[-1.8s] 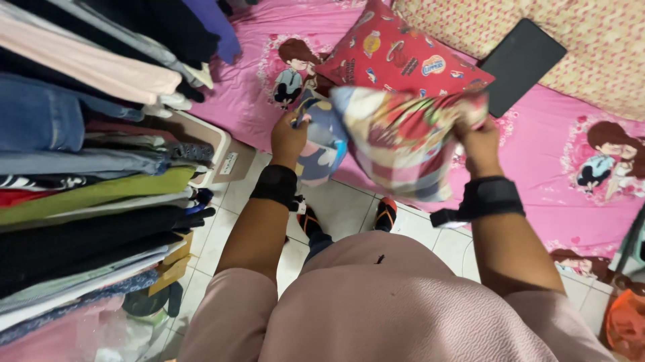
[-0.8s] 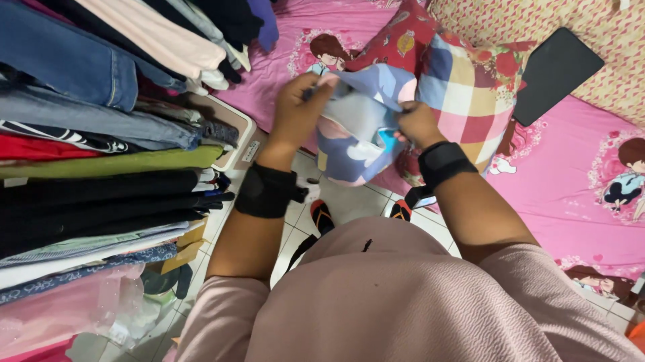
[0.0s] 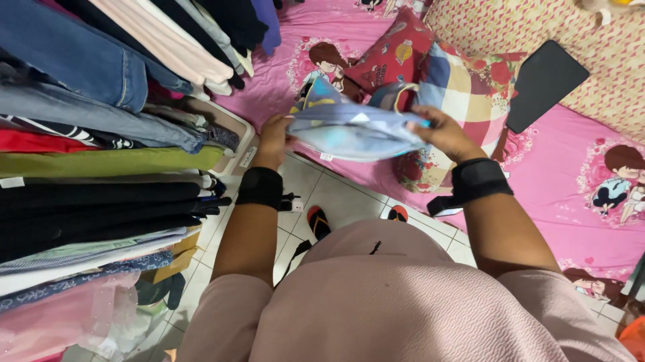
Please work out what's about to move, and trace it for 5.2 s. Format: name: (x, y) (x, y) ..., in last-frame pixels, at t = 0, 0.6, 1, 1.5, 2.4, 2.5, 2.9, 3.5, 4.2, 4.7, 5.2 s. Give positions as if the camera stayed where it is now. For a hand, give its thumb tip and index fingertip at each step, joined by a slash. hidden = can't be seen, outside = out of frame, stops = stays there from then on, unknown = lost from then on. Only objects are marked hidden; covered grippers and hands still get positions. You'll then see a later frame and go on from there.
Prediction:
blue patterned pillowcase: (355, 129) (364, 144) (361, 128) (362, 136) (359, 133) (360, 133) (360, 130) (357, 133) (360, 140) (361, 148) (362, 158)
left hand: (289, 120)/(293, 116) (313, 136)/(302, 131) (299, 121)/(282, 118) (301, 127)/(297, 128) (298, 119)/(298, 121) (298, 119)/(298, 121) (303, 121)/(298, 120) (305, 129)/(296, 128) (305, 132)/(303, 132) (310, 135)/(310, 131) (312, 136)/(311, 132)
right hand: (412, 126)/(411, 116) (416, 126)/(420, 124) (420, 124)/(438, 114) (419, 126)/(430, 120) (408, 123)/(410, 127) (408, 123)/(410, 127) (412, 123)/(413, 126) (409, 123)/(413, 123) (410, 129)/(414, 130) (410, 143)/(413, 145) (410, 150)/(412, 156)

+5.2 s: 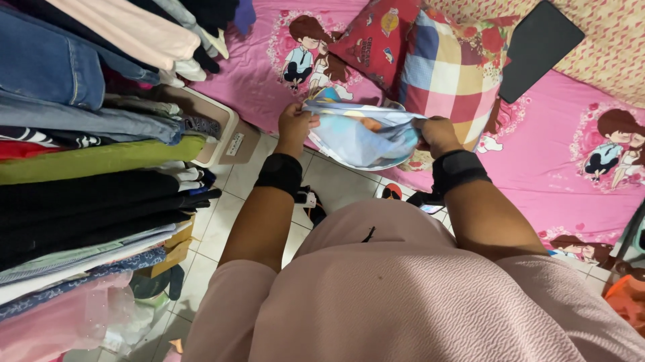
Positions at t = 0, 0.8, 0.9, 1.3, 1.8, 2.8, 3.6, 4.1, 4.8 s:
blue patterned pillowcase: (363, 131) (358, 135) (359, 135) (359, 139) (358, 143) (357, 141) (355, 132) (360, 135) (351, 137)
left hand: (309, 111)/(308, 107) (305, 108)/(305, 107) (306, 109)/(305, 106) (307, 110)/(307, 108) (307, 108)/(307, 108) (306, 120)/(304, 123) (300, 116)/(301, 113) (304, 118)/(304, 127) (309, 138)/(294, 133)
right hand: (413, 120)/(416, 126) (410, 129)/(412, 134) (410, 132)/(411, 137) (409, 134)/(410, 138) (405, 143)/(408, 145) (405, 126)/(407, 131) (403, 126)/(408, 130) (413, 124)/(412, 128) (399, 143)/(413, 125)

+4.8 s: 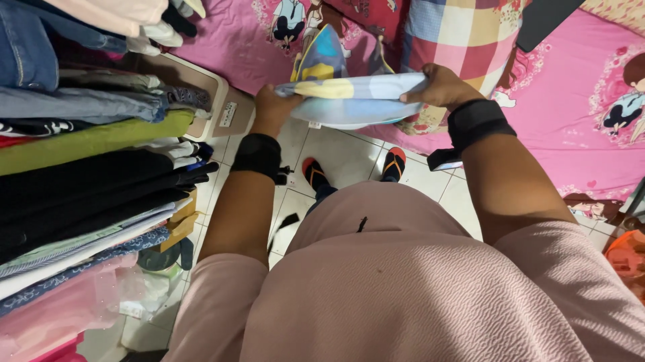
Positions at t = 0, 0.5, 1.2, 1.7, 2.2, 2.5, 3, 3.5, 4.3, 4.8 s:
blue patterned pillowcase: (351, 90) (346, 87) (346, 85) (350, 79) (353, 78) (351, 76) (354, 74) (356, 75) (360, 96) (360, 90)
left hand: (304, 95)/(287, 90) (294, 89)/(275, 82) (293, 85)/(282, 81) (291, 93)/(272, 87) (290, 81)/(280, 73) (289, 82)/(279, 75) (298, 86)/(296, 75) (297, 77)/(303, 73) (309, 102)/(305, 97) (306, 98)/(286, 95)
right hand: (404, 95)/(421, 72) (405, 96)/(423, 68) (399, 91)/(425, 64) (417, 74)/(438, 52) (417, 64)/(435, 52) (411, 68)/(425, 63) (414, 69)/(414, 65) (414, 67)/(411, 67) (412, 87)/(413, 81) (420, 77)/(442, 61)

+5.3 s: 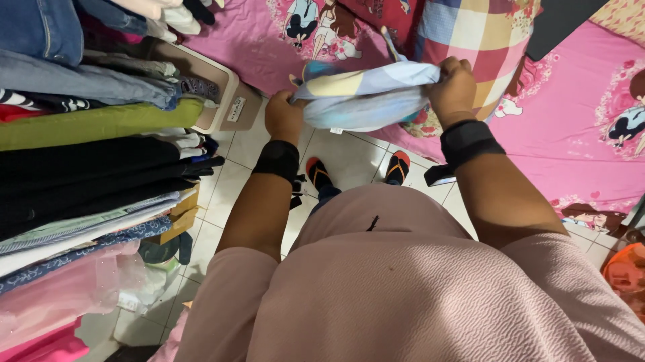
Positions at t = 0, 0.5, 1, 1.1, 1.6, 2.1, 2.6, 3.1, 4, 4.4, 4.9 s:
blue patterned pillowcase: (365, 93) (363, 95) (361, 89) (360, 87) (364, 86) (366, 98) (353, 82) (353, 89) (368, 97) (377, 93) (381, 77)
left hand: (305, 101)/(293, 97) (305, 97)/(302, 95) (302, 104)/(305, 94) (301, 104)/(303, 91) (320, 86)/(318, 89) (316, 95)/(316, 98) (304, 92)/(308, 102) (298, 94)/(302, 97) (315, 110)/(303, 95) (314, 111)/(328, 105) (333, 95)/(334, 65)
right hand: (427, 85)/(441, 70) (426, 84)/(434, 76) (420, 88)/(423, 82) (419, 87)/(420, 79) (410, 84)/(412, 82) (410, 84)/(414, 88) (407, 88)/(421, 66) (418, 93)/(424, 68) (424, 84)/(424, 89) (433, 88)/(426, 99) (434, 86)/(432, 86)

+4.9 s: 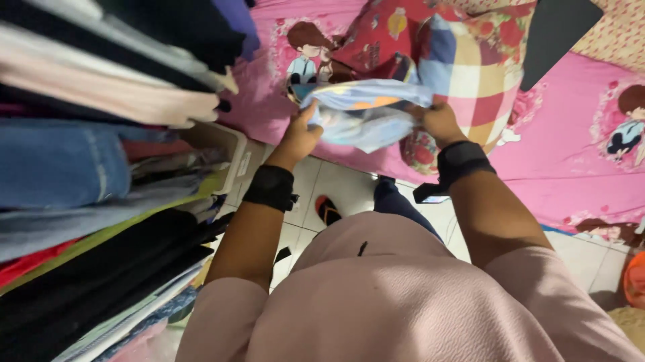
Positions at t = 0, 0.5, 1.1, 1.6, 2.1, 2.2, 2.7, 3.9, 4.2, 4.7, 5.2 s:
blue patterned pillowcase: (361, 109) (326, 98) (321, 98) (330, 101) (331, 111) (331, 110) (326, 116) (334, 88) (320, 78) (304, 86) (291, 100)
plaid and floral pillow: (470, 80) (453, 84) (449, 83) (440, 82) (441, 81) (438, 82) (410, 106) (390, 128) (391, 119) (381, 110) (364, 119)
left hand: (318, 131)/(315, 104) (310, 118)/(294, 95) (304, 123)/(283, 101) (313, 122)/(297, 101) (314, 128)/(299, 105) (313, 128)/(298, 106) (313, 134)/(296, 114) (338, 130)/(337, 104) (332, 146)/(337, 121) (328, 153)/(318, 120) (319, 145)/(316, 133)
right hand: (413, 110)/(412, 109) (416, 77)/(439, 52) (420, 86)/(432, 74) (403, 83)/(405, 86) (434, 77)/(469, 57) (433, 79)/(481, 47) (417, 101)/(439, 60) (382, 143)/(366, 139) (361, 128)/(350, 111) (343, 120)/(343, 99) (340, 125)/(335, 117)

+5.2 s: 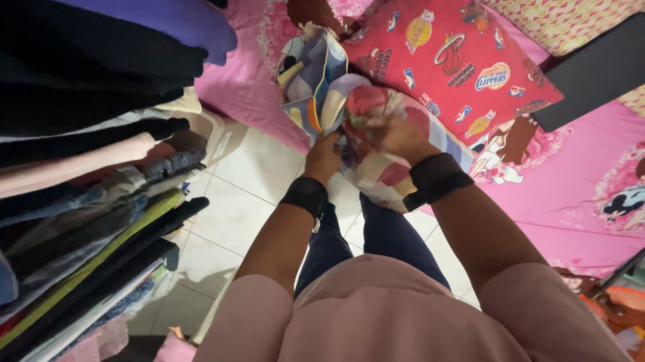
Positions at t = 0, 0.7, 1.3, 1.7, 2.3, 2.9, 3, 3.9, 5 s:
blue patterned pillowcase: (317, 88) (311, 93) (305, 107) (317, 58) (420, 30) (388, 35) (382, 38) (335, 47) (374, 75)
plaid and floral pillow: (401, 143) (394, 145) (385, 169) (368, 139) (385, 140) (375, 138) (373, 140) (369, 144) (460, 168)
left hand: (339, 148)/(338, 133) (347, 156)/(348, 123) (346, 165)/(350, 156) (314, 118)/(324, 103) (356, 106)/(364, 94) (341, 114)/(345, 102) (335, 123)/(338, 108) (328, 150)/(323, 132) (364, 177)/(371, 169)
right hand: (371, 139)/(366, 126) (361, 162)/(352, 153) (358, 126)/(351, 118) (378, 98)/(361, 84) (403, 102)/(385, 84) (413, 115)/(401, 110) (407, 120)/(397, 113) (377, 114)/(382, 66) (401, 143)/(404, 136)

